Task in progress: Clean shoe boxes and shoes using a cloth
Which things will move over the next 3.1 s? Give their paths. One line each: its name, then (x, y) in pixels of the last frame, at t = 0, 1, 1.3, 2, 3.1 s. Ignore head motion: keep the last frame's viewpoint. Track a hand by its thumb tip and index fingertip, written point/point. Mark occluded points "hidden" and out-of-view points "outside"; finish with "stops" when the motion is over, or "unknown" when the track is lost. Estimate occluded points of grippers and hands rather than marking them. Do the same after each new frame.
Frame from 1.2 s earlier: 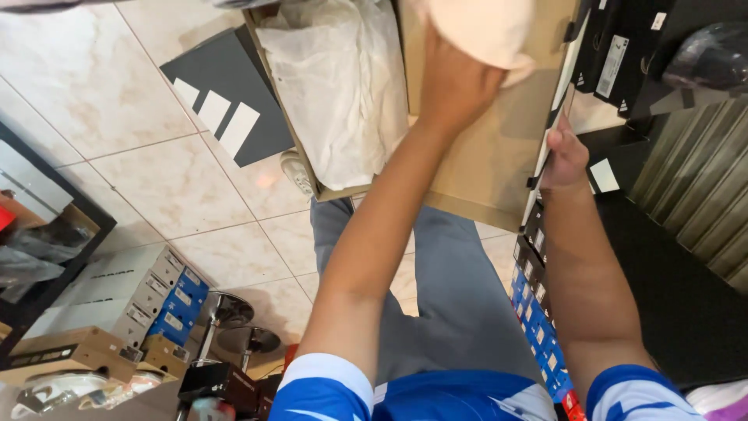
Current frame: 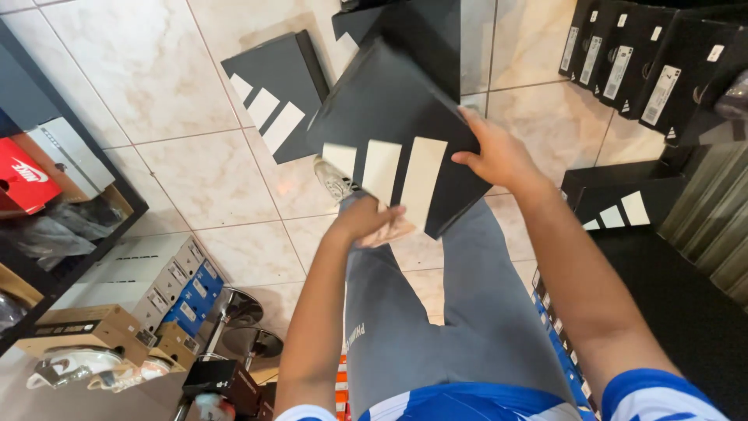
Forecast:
black shoe box with white stripes: (400, 138) (418, 143) (434, 162) (535, 219) (557, 202)
pale peach cloth: (388, 229) (330, 193) (328, 210) (469, 231) (511, 184)
left hand: (404, 208)/(382, 216) (353, 168)/(335, 142) (349, 182)/(342, 156) (507, 201)/(495, 196) (540, 177)/(536, 157)
right hand: (451, 156)/(461, 104) (476, 142)/(490, 115) (499, 169)/(519, 132) (643, 314)/(659, 298) (556, 221)/(555, 228)

